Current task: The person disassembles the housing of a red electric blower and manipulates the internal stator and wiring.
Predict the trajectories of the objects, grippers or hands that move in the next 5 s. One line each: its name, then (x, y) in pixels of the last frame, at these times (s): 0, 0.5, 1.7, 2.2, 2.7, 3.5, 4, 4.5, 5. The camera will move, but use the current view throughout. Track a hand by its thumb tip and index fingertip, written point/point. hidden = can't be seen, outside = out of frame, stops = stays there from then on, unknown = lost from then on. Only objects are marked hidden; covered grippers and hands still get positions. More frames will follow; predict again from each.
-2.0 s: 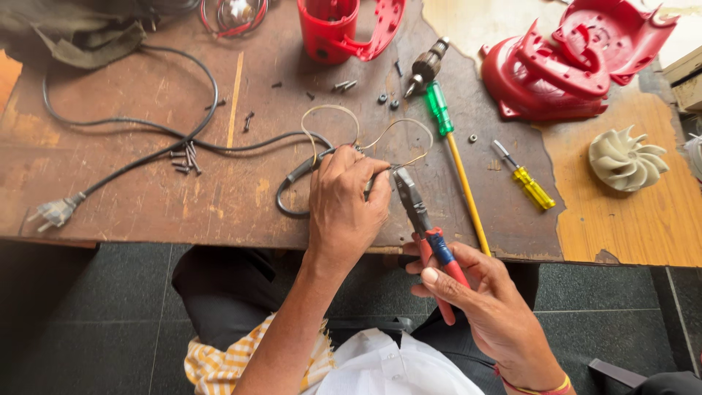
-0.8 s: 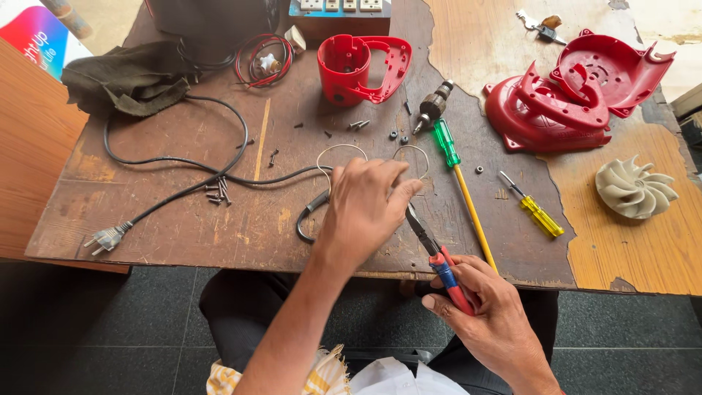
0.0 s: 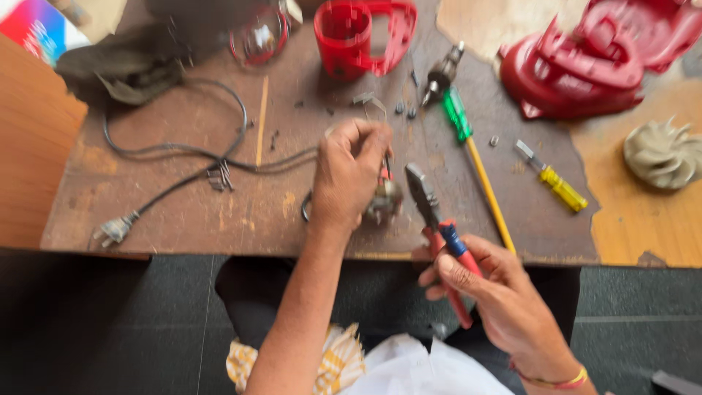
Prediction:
red-handled pliers: (438, 232) (422, 225) (456, 224) (456, 197) (455, 190) (542, 161) (511, 185) (513, 163) (513, 182)
motor stator with switch and wiring: (381, 201) (384, 191) (390, 185) (388, 182) (392, 183) (393, 186) (392, 186) (393, 186) (376, 188)
left hand: (389, 127)/(392, 137) (386, 128)/(390, 131) (389, 132)/(393, 125) (393, 148)/(375, 111) (387, 155)/(385, 153) (385, 149)/(377, 147) (390, 146)/(383, 125) (386, 144)/(388, 127) (376, 197)/(352, 169)
right hand: (446, 260)/(428, 242) (456, 246)/(411, 233) (454, 267)/(436, 232) (461, 242)/(442, 208) (464, 243)/(446, 205) (525, 192)/(537, 188) (508, 221)/(516, 188) (510, 203)/(512, 174) (453, 195)/(453, 181)

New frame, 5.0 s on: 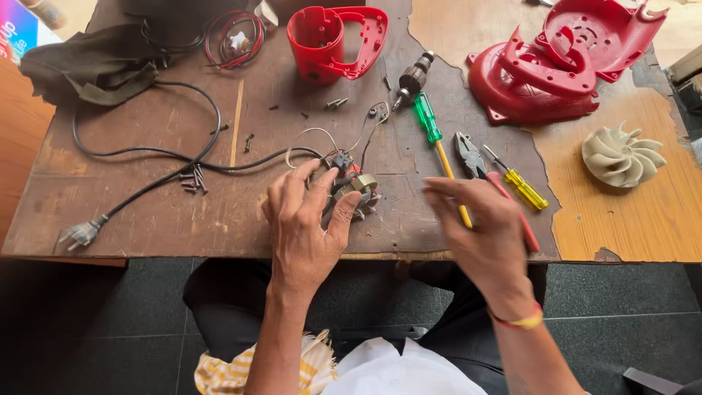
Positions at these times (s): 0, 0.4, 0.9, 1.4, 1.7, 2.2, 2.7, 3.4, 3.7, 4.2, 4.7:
motor stator with switch and wiring: (359, 192) (370, 196) (359, 184) (375, 191) (380, 191) (380, 193) (380, 187) (388, 192) (384, 191) stops
left hand: (359, 201)/(336, 173) (372, 222)/(364, 195) (370, 209)/(367, 188) (387, 195)/(407, 169) (387, 195)/(399, 179) (370, 186)/(384, 173) (391, 209)/(393, 192) (393, 210)/(397, 163) (388, 211)/(394, 167) (391, 210)/(390, 193) (389, 210)/(395, 186)
right hand: (434, 198)/(434, 184) (389, 201)/(385, 180) (405, 190)/(407, 166) (408, 194)/(412, 170) (410, 191)/(414, 176) (415, 191)/(425, 165) (409, 195)/(408, 182) (413, 191)/(410, 178) (405, 195)/(404, 181) (405, 188)/(411, 175) (411, 212)/(404, 184)

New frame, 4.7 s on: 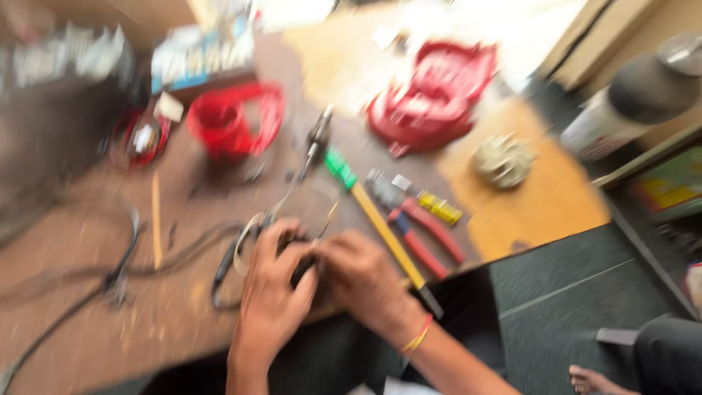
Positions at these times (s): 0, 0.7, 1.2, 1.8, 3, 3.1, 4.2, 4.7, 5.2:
left hand: (314, 272)/(312, 248) (314, 251)/(312, 251) (312, 241)/(311, 241) (306, 246)/(310, 239) (315, 263)/(308, 228) (316, 262)/(310, 229) (317, 256)/(307, 233) (305, 260)/(297, 241) (308, 251)/(303, 233)
right hand: (332, 268)/(316, 246) (323, 263)/(327, 250) (338, 249)/(334, 239) (347, 241)/(349, 221) (326, 239)/(329, 213) (326, 240)/(332, 212) (330, 250)/(335, 223) (325, 251)/(316, 237) (339, 248)/(332, 226)

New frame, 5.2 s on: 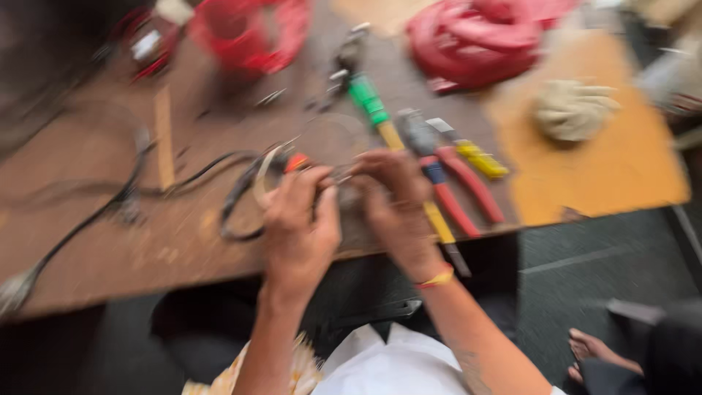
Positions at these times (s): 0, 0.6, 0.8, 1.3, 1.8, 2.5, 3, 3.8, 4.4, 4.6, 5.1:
motor stator with switch and wiring: (335, 195) (328, 201) (328, 203) (317, 212) (301, 192) (311, 201) (314, 200) (313, 201) (311, 200) (315, 199) (309, 201)
left hand: (329, 192)/(326, 171) (326, 177)/(316, 167) (326, 175)/(317, 163) (309, 209)/(300, 191) (306, 183)/(302, 171) (318, 188)/(315, 177) (323, 190)/(319, 184) (312, 208)/(282, 176) (300, 201)/(297, 189) (307, 195)/(312, 179) (278, 181)/(279, 166)
right hand: (361, 192)/(355, 167) (354, 189)/(361, 173) (354, 190)/(361, 174) (345, 200)/(341, 185) (327, 188)/(327, 174) (328, 189)/(324, 176) (331, 191)/(332, 186) (338, 190)/(340, 181) (331, 196)/(335, 180) (362, 205)/(363, 184) (420, 182)/(471, 110)

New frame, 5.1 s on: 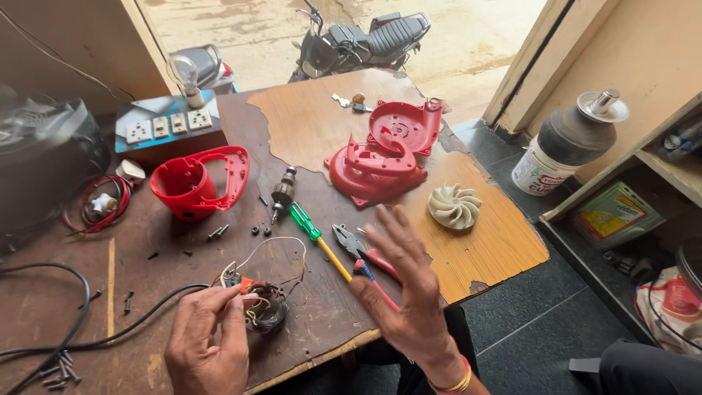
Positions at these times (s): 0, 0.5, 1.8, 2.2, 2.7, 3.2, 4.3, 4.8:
motor stator with switch and wiring: (264, 308) (256, 307) (244, 317) (253, 303) (244, 326) (244, 320) (231, 323) (235, 317)
left hand: (234, 295)/(235, 282) (188, 314)/(189, 305) (213, 323)/(200, 312) (206, 326)/(178, 313) (202, 335)/(177, 311) (191, 321)/(182, 293) (185, 327)/(143, 298) (185, 323)/(149, 305)
right hand: (353, 276)/(375, 220) (352, 218)/(330, 198) (376, 229)/(423, 185) (411, 217)/(467, 183) (271, 319)/(263, 307) (285, 299)/(275, 288) (207, 337)/(200, 332) (230, 325)/(210, 323)

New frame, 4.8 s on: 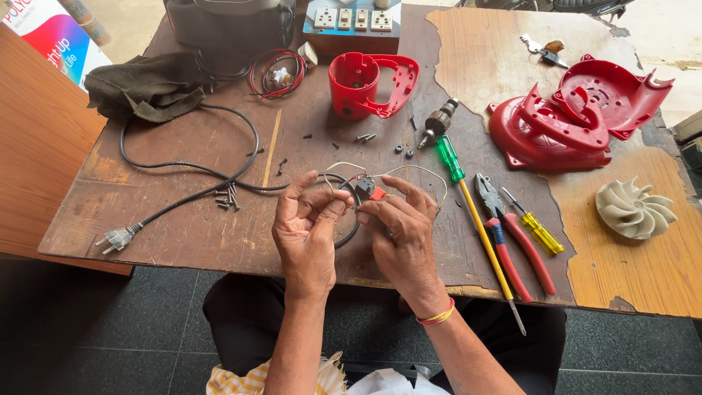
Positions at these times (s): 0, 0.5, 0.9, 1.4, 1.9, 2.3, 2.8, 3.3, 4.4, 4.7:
motor stator with switch and wiring: (381, 214) (381, 214) (384, 210) (391, 206) (398, 216) (389, 218) (384, 218) (390, 222) (391, 212) (392, 218)
left hand: (343, 198)/(320, 171) (350, 201)/(336, 172) (355, 204)/(347, 180) (369, 199)/(363, 170) (364, 172)/(358, 150) (336, 179)/(325, 156) (362, 195)/(359, 194) (385, 203)/(379, 201) (396, 211)/(384, 200) (398, 207)/(390, 202)
right hand: (371, 219)/(359, 209) (369, 212)/(364, 206) (371, 217)/(368, 199) (376, 209)/(378, 197) (380, 204)/(383, 189) (362, 211)/(367, 204) (374, 215)/(370, 208) (386, 188)/(400, 149) (410, 184)/(414, 174) (407, 184)/(413, 178)

